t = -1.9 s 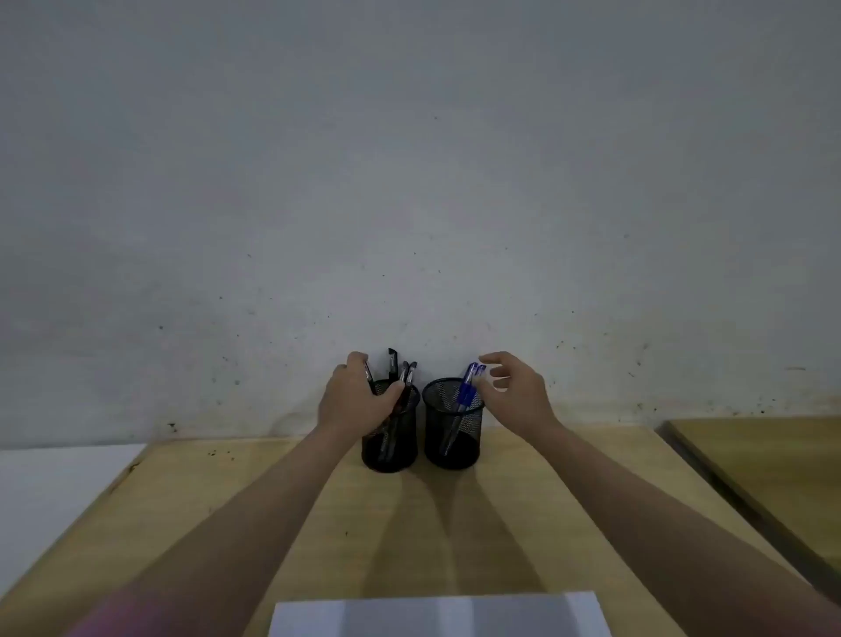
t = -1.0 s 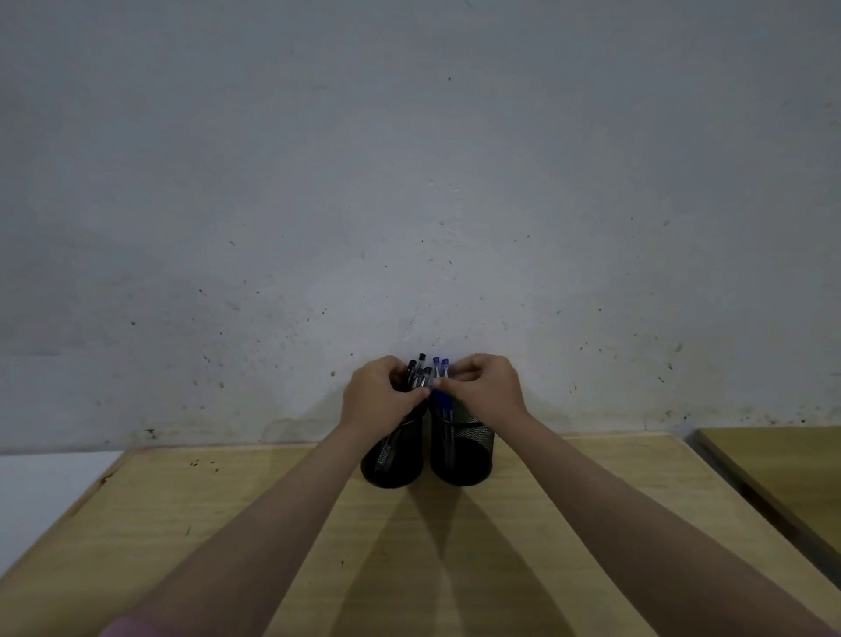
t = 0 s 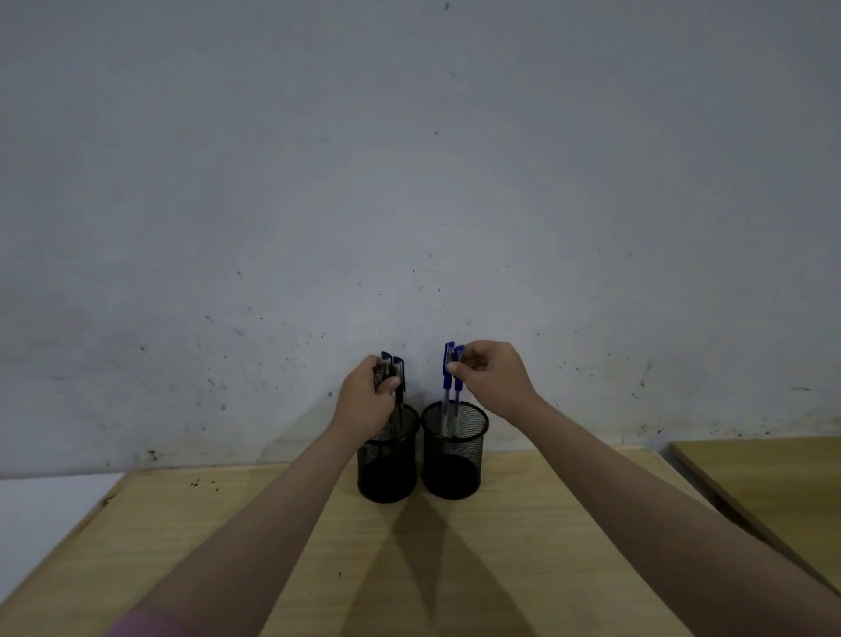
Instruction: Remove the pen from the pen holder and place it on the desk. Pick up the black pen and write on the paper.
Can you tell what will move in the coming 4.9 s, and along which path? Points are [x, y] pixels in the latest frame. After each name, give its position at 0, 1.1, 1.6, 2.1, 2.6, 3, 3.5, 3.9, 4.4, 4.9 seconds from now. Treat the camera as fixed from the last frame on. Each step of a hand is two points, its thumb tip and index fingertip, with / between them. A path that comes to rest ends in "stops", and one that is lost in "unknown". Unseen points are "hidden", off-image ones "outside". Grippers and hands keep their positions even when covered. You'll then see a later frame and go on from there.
black gel pen: [398, 387] [352, 523] [390, 554] [390, 533] [401, 529] [409, 565] [452, 566] [564, 532] [466, 597] [466, 610]
black gel pen: hidden [339, 623] outside stops
black gel pen: hidden [351, 525] [332, 551] stops
black gel pen: [390, 390] [343, 515] [337, 537] stops
pair of blue pens: [452, 386] [460, 558] [454, 582] [425, 604] stops
black pen cap: hidden hidden hidden hidden [361, 544] [339, 622] [351, 613] [196, 632] outside outside
left hand: [394, 376]/[391, 374] [329, 503]/[300, 474] [331, 541]/[266, 507] outside/[264, 618] outside outside/[345, 598] [363, 617]/[372, 605] outside/[203, 633] outside/[238, 619] outside
right hand: [450, 365]/[455, 369] [477, 495]/[492, 473] [476, 523]/[501, 499] [404, 561]/[415, 550] [423, 521]/[436, 500] [451, 536]/[458, 523] [407, 581]/[403, 618] [521, 523]/[511, 551] [414, 617]/[416, 623] [426, 631]/[426, 636]

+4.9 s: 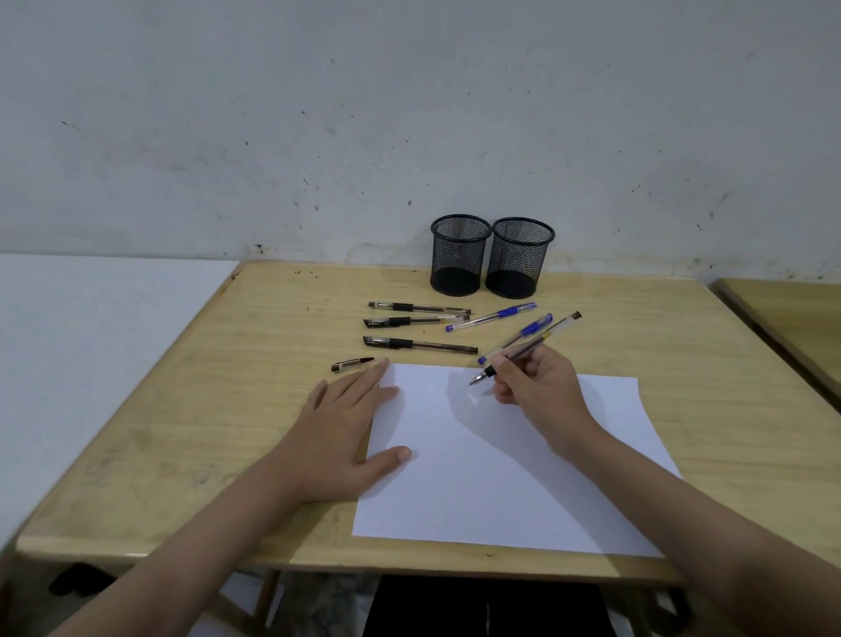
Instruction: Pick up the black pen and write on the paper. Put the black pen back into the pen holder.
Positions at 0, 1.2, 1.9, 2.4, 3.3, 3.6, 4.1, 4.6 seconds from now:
black gel pen: [526, 348] [463, 339] [443, 344] [444, 345] [464, 341] [459, 337] [460, 314] [474, 305]
black pen cap: [352, 364] [352, 364] [352, 364] [352, 364] [352, 364] [358, 361] [381, 337] [412, 321]
left hand: [408, 449]/[400, 384] [414, 450]/[393, 374] [406, 454]/[391, 360] [410, 456]/[395, 366] [406, 459]/[397, 366] [372, 371]/[363, 341] [387, 342]/[390, 330] [420, 327]/[429, 311]
right hand: [496, 355]/[496, 357] [421, 339]/[432, 344] [408, 340]/[422, 348] [412, 347]/[425, 351] [426, 340]/[438, 346] [411, 321]/[433, 337] [435, 300]/[431, 320] [450, 292]/[447, 307]

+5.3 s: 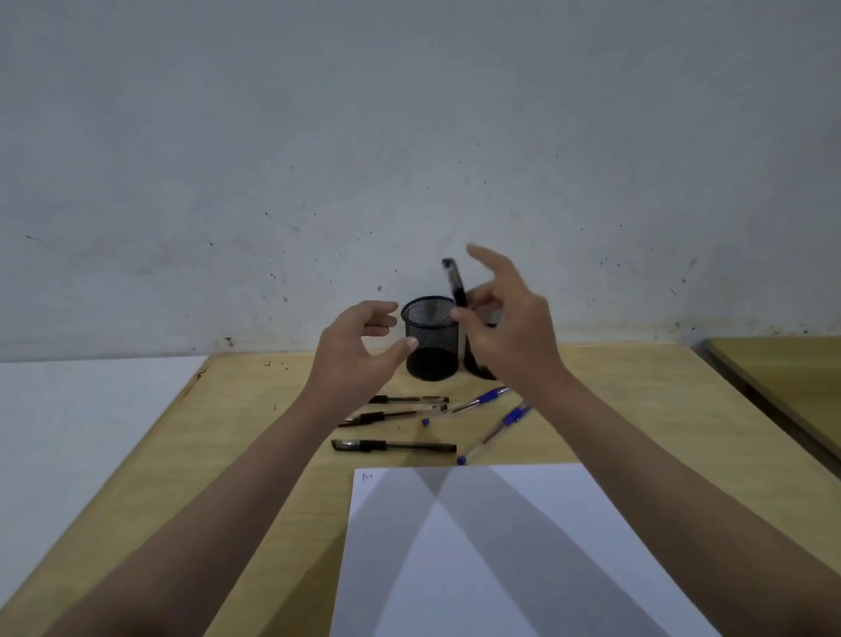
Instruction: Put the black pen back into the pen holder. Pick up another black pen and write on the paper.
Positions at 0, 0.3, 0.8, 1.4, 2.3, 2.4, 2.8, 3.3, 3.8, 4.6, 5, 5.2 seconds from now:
black gel pen: [459, 294] [460, 276] [447, 321] stops
black gel pen: [394, 447] [394, 447] [394, 447] [384, 443] [448, 406] [450, 409] [545, 384] [500, 424] [435, 437] stops
black pen cap: [451, 271] [476, 242] [451, 286] stops
black pen cap: [347, 445] [347, 445] [347, 445] [348, 444] [373, 433] [372, 429] [310, 443] [339, 454] stops
left hand: [417, 338]/[399, 304] [435, 322]/[411, 303] [431, 326]/[410, 307] [326, 496]/[313, 459] [377, 427]/[388, 420] [380, 422]/[394, 415] [312, 449]/[313, 442] [351, 469]/[339, 439] [368, 542]/[360, 471] stops
right hand: [456, 311]/[466, 252] [462, 268]/[475, 225] [461, 311]/[461, 297] [395, 442]/[395, 433] [418, 401]/[418, 411] [414, 406]/[417, 416] [511, 365]/[501, 391] [452, 423]/[458, 432] [388, 443]/[404, 447] [393, 447]/[408, 454] stops

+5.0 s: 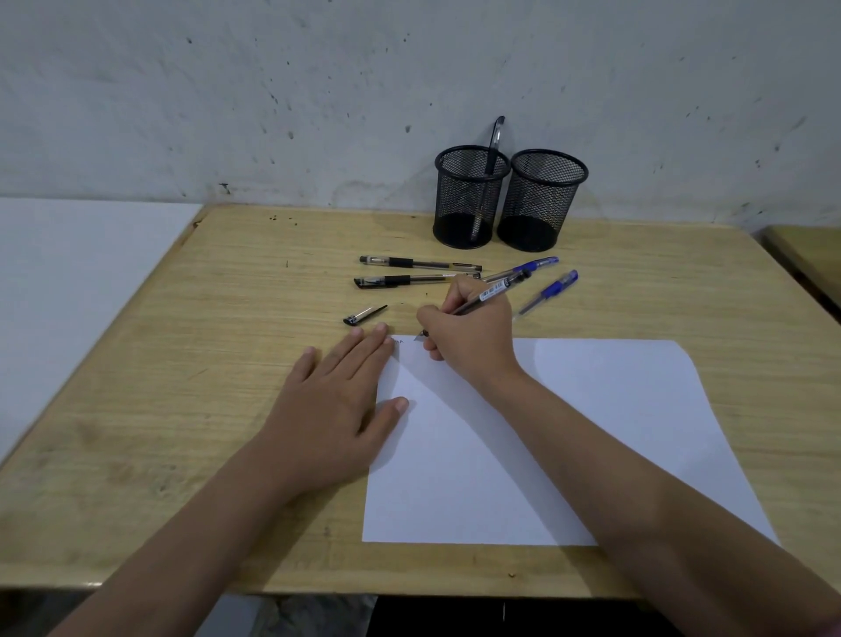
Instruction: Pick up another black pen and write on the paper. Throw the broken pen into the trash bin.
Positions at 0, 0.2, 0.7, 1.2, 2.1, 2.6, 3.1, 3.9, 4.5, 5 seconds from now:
black gel pen: [473, 305] [474, 305] [477, 306] [481, 306] [481, 285] [516, 262] [583, 238] [594, 257] [629, 297] outside
black pen cap: [365, 314] [365, 314] [365, 314] [365, 314] [366, 316] [422, 288] [478, 269] [467, 289] [579, 292] outside
left hand: [401, 394]/[393, 328] [401, 396]/[394, 328] [402, 394]/[395, 329] [400, 396]/[394, 331] [358, 314]/[350, 296] [415, 294]/[423, 283] [457, 281]/[474, 268] [479, 285]/[504, 268] [562, 291]/[606, 280] outside
right hand: [430, 310]/[447, 318] [431, 312]/[449, 319] [435, 311]/[454, 320] [442, 310]/[461, 317] [426, 274]/[446, 290] [487, 240]/[482, 263] [562, 212]/[539, 241] [566, 229]/[558, 258] [661, 306]/[652, 297] outside

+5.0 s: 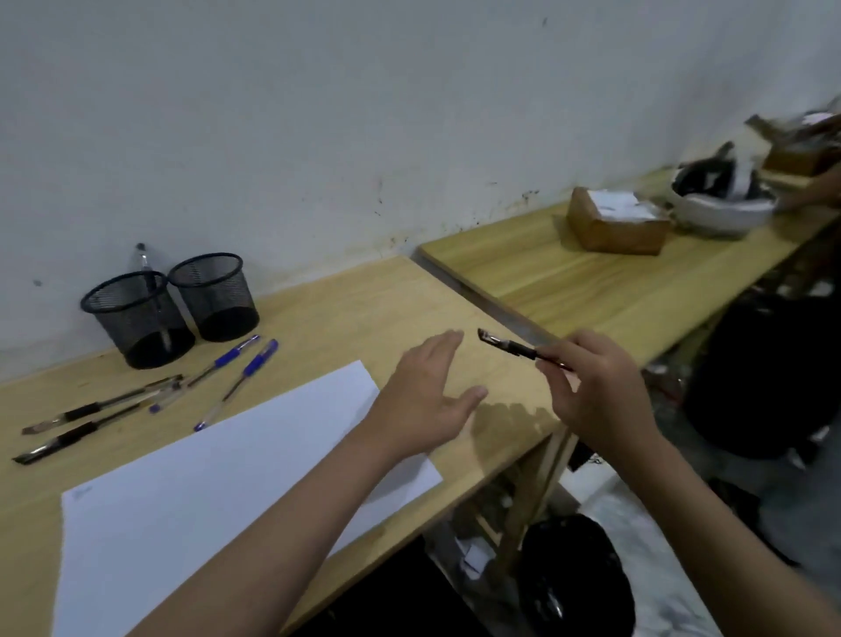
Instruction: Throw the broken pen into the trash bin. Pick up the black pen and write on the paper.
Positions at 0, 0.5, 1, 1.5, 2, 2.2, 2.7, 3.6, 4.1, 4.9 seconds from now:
black gel pen: [528, 352] [643, 465] hidden hidden hidden hidden hidden hidden hidden hidden
black gel pen: [96, 424] [96, 424] [96, 424] [96, 424] [96, 424] [96, 424] [70, 422] [116, 372] [150, 355] [229, 284]
black pen cap: [494, 340] [616, 440] hidden hidden hidden hidden hidden hidden hidden hidden
black pen cap: [37, 453] [37, 453] [37, 453] [37, 453] [37, 453] [37, 453] [9, 450] [35, 436] [53, 419] outside
left hand: [485, 383]/[463, 325] [551, 405]/[559, 377] [551, 405]/[551, 378] [432, 385]/[427, 359] [50, 518]/[48, 491] outside outside [57, 427]/[38, 412] [63, 413]/[64, 406] outside
right hand: [544, 365]/[542, 353] [653, 482]/[656, 478] [635, 459]/[638, 445] [473, 367]/[467, 356] [159, 440]/[154, 440] [96, 431]/[93, 429] [71, 418]/[57, 414] [97, 368]/[98, 389] [128, 352]/[125, 377] [213, 279]/[198, 298]

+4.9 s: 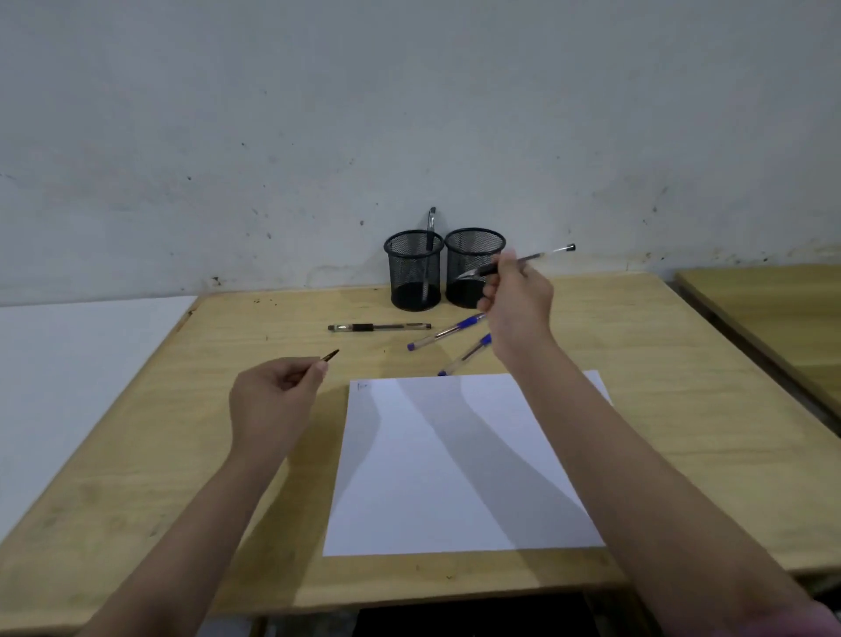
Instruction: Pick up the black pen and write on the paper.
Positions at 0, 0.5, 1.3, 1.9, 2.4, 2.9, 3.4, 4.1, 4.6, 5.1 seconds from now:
black gel pen: [516, 261] [464, 326] [454, 347] [424, 361] [425, 365] [428, 365] [434, 363] [439, 362] [448, 355] [438, 341]
black pen cap: [323, 360] [341, 374] [335, 373] [335, 373] [335, 373] [335, 373] [335, 373] [335, 373] [335, 373] [342, 372]
left hand: [323, 361]/[324, 359] [340, 370]/[329, 349] [360, 439]/[361, 388] [365, 475]/[362, 396] [369, 471]/[365, 400] [369, 472]/[365, 402] [370, 472]/[367, 404] [369, 473]/[365, 403] [368, 467]/[363, 403] [337, 373]/[341, 364]
right hand: [503, 253]/[490, 267] [438, 325]/[437, 337] [418, 356]/[419, 357] [382, 370]/[395, 371] [392, 372]/[405, 375] [393, 371]/[408, 375] [400, 371]/[414, 375] [407, 371]/[418, 375] [405, 344]/[422, 360] [412, 333]/[407, 335]

